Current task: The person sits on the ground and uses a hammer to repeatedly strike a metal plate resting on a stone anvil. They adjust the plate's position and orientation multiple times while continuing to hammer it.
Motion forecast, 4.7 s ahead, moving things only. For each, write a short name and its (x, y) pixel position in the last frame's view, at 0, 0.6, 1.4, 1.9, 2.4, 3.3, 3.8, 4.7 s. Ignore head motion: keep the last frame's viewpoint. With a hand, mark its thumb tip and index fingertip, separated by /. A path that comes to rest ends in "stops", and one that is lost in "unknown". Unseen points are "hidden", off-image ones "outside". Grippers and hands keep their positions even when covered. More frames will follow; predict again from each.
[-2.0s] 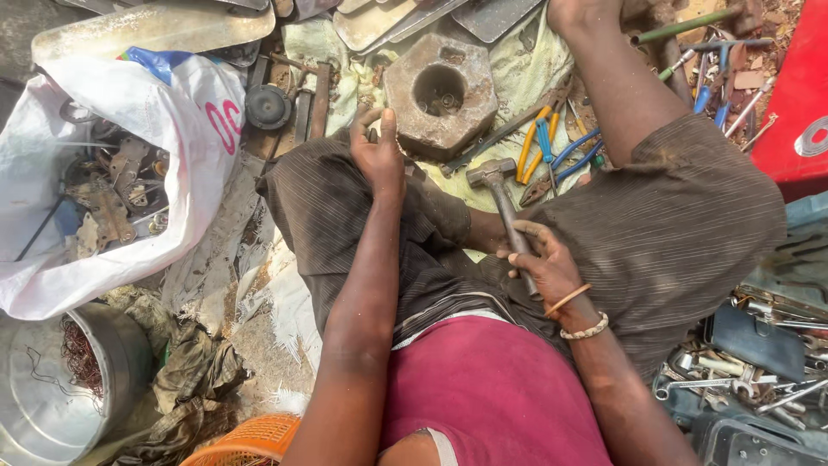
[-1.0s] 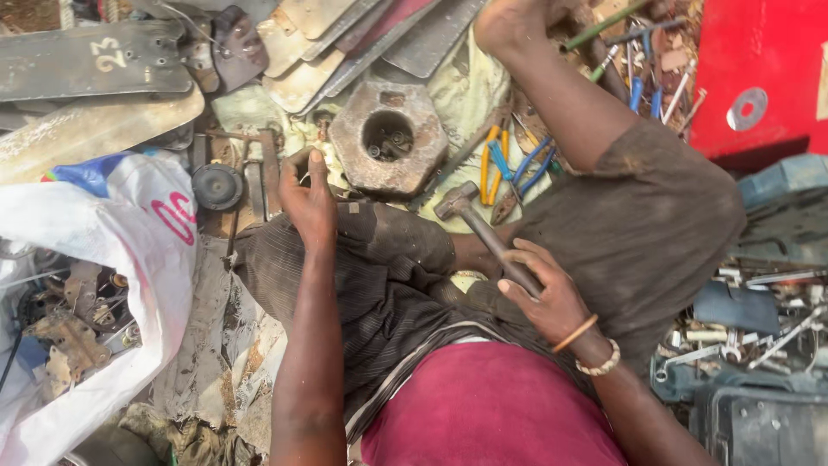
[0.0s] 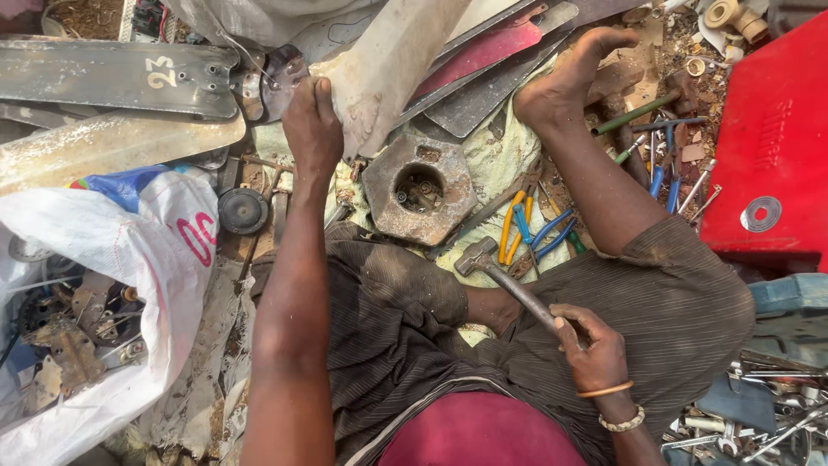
metal-handled hammer: (511, 286) (500, 298) (488, 255) (432, 193) (414, 226) (518, 211) (441, 170) (512, 108)
worn cream metal fan blade: (392, 58) (303, 194) (314, 165) (309, 171) (313, 177) (333, 161) (315, 142) (326, 150)
left hand: (323, 88)/(329, 106) (411, 227)/(413, 228) (331, 176)/(317, 177) (334, 180)/(318, 180) (334, 180)/(319, 181) (347, 174)/(322, 170) (346, 169)/(328, 166) (345, 163)/(325, 164)
right hand: (557, 324)/(553, 308) (534, 340)/(534, 319) (484, 307)/(487, 288) (428, 250)/(444, 247) (415, 262)/(435, 258) (495, 259)/(506, 275) (434, 209)/(456, 221) (479, 190)/(493, 181)

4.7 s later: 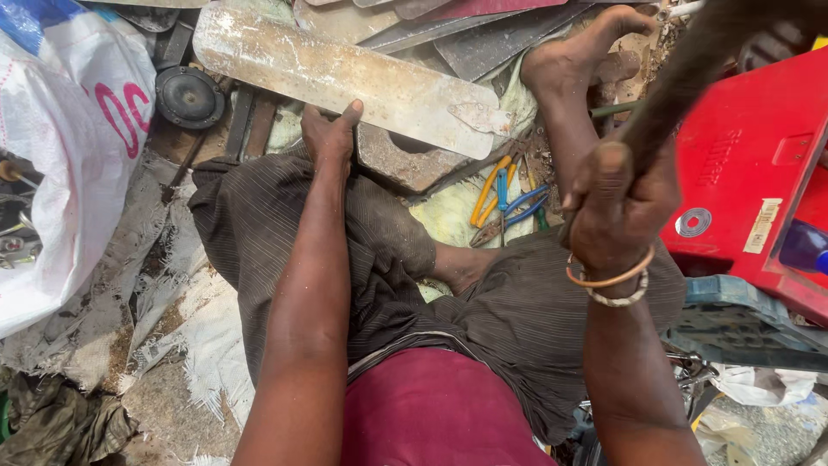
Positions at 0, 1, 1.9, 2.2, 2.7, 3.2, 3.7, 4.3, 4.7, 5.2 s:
metal-handled hammer: (666, 97) (503, 164) (498, 156) (692, 145) (619, 101) (514, 175) (717, 152) (663, 123) (475, 151) (534, 141)
worn cream metal fan blade: (349, 80) (339, 90) (331, 99) (326, 93) (330, 87) (335, 91) (322, 90) (323, 80) (311, 73) (322, 87)
left hand: (361, 101)/(332, 95) (355, 103)/(326, 96) (338, 104)/(301, 91) (346, 113)/(312, 108) (349, 111)/(309, 111) (353, 112)/(320, 108) (346, 105)/(327, 102) (344, 107)/(326, 104) (345, 98)/(323, 93) (345, 100)/(328, 100)
right hand: (611, 167)/(596, 162) (488, 192)/(489, 217) (491, 186)/(489, 200) (753, 119)/(695, 121) (588, 163)/(571, 161) (500, 208)/(498, 231) (647, 208)/(621, 216) (618, 185)/(603, 196) (470, 195)/(477, 212) (506, 153)/(520, 128)

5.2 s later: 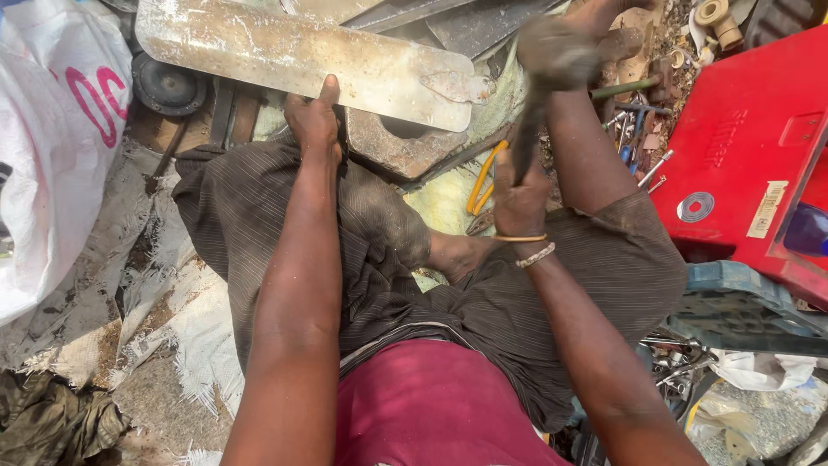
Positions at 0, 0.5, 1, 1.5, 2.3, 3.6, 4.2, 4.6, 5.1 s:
metal-handled hammer: (532, 123) (481, 222) (477, 237) (487, 245) (477, 239) (477, 239) (477, 239) (470, 233) (467, 237)
worn cream metal fan blade: (307, 60) (373, 79) (336, 94) (336, 94) (303, 36) (296, 11) (312, 16) (307, 27) (307, 27)
steel chisel: hidden hidden (286, 148) (309, 139) (220, 62) (267, 9) (390, 16) (423, 18) (419, 15)
left hand: (331, 74)/(314, 74) (333, 77)/(288, 76) (347, 395)/(343, 394) (300, 153)/(285, 146) (235, 79)/(230, 79) (286, 17)/outside (409, 22)/outside (440, 35)/(438, 28) (438, 27)/(436, 14)
right hand: (502, 137)/(518, 109) (473, 247)/(465, 254) (468, 274)/(487, 251) (481, 272)/(502, 252) (427, 124)/(423, 74) (396, 103)/(412, 52) (429, 124)/(463, 77) (457, 256)/(476, 226) (455, 254)/(472, 219)

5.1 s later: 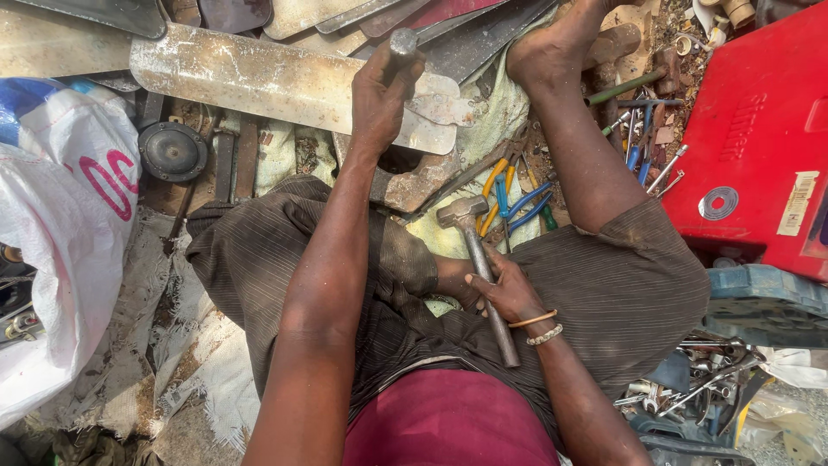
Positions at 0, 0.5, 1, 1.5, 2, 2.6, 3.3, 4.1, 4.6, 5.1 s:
metal-handled hammer: (479, 259) (479, 257) (609, 169) (607, 69) (501, 161) (471, 270) (477, 273) (477, 273) (482, 268) (483, 270)
worn cream metal fan blade: (296, 87) (296, 87) (296, 87) (296, 87) (296, 87) (284, 93) (290, 79) (259, 87) (272, 89) (272, 89)
steel chisel: (397, 60) (395, 62) (419, 67) (411, 65) (374, 68) (285, 156) (293, 147) (273, 146) (398, 54) (418, 60)
left hand: (418, 66)/(416, 50) (417, 67)/(417, 59) (434, 83)/(429, 71) (424, 75)/(420, 77) (396, 59)/(379, 51) (296, 119)/(281, 128) (304, 111)/(286, 118) (276, 113)/(260, 120) (420, 64)/(417, 54) (439, 81)/(428, 48)
right hand: (468, 279)/(483, 239) (468, 278)/(486, 239) (561, 226)/(582, 188) (566, 118)/(589, 115) (489, 194)/(493, 204) (462, 264)/(475, 242) (452, 81)/(453, 78) (426, 132)/(435, 116) (463, 290)/(484, 258) (462, 283)/(477, 269)

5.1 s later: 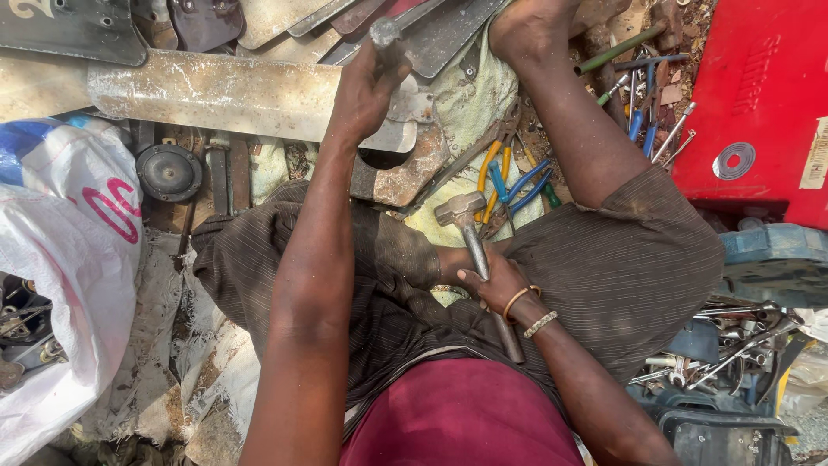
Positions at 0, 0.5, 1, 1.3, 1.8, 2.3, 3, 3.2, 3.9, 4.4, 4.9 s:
metal-handled hammer: (477, 256) (478, 254) (648, 143) (433, 97) (637, 34) (479, 255) (477, 249) (479, 251) (473, 258) (472, 195) (416, 115)
worn cream metal fan blade: (255, 97) (255, 97) (255, 97) (255, 97) (255, 97) (255, 97) (255, 97) (266, 101) (241, 86) (241, 94) (222, 84)
steel chisel: (386, 48) (370, 48) (393, 56) (399, 57) (388, 53) (371, 68) (368, 70) (253, 135) (253, 150) (266, 157) (261, 149)
left hand: (410, 66)/(394, 33) (393, 67)/(374, 34) (413, 79)/(394, 71) (411, 84)/(397, 71) (404, 77)/(387, 71) (389, 90)/(371, 72) (397, 74)/(385, 75) (289, 112)/(258, 119) (263, 112)/(264, 116) (262, 122)/(254, 129) (269, 124)/(257, 132)
right hand: (459, 271)/(474, 255) (459, 272)/(475, 251) (559, 187)/(626, 132) (421, 123)/(438, 52) (558, 55)/outside (468, 259)/(467, 256) (466, 257)/(470, 240) (465, 259)/(470, 243) (463, 262)/(468, 248) (462, 234)/(487, 194) (417, 157)/(428, 125)

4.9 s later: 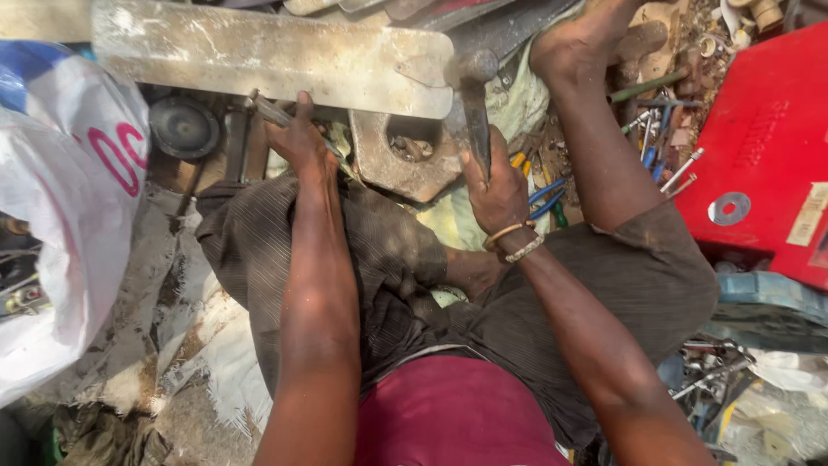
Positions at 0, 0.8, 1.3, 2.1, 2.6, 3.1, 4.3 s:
metal-handled hammer: (477, 127) (467, 156) (461, 154) (716, 166) (692, 195) (539, 211) (486, 294)
worn cream metal fan blade: (274, 58) (283, 78) stops
steel chisel: (295, 131) (416, 52) (423, 57) (449, 66) (446, 75) (386, 75) (220, 143)
left hand: (310, 108)/(294, 113) (436, 60)/(433, 50) (448, 70)/(443, 67) (462, 85)/(451, 77) (461, 90)/(447, 83) (391, 56)/(392, 60) (324, 108)/(294, 108)
right hand: (464, 166)/(479, 138) (460, 182)/(474, 155) (455, 182)/(471, 156) (692, 127)/(762, 100) (687, 123)/(767, 68) (521, 237)/(522, 221) (455, 97)/(474, 83)

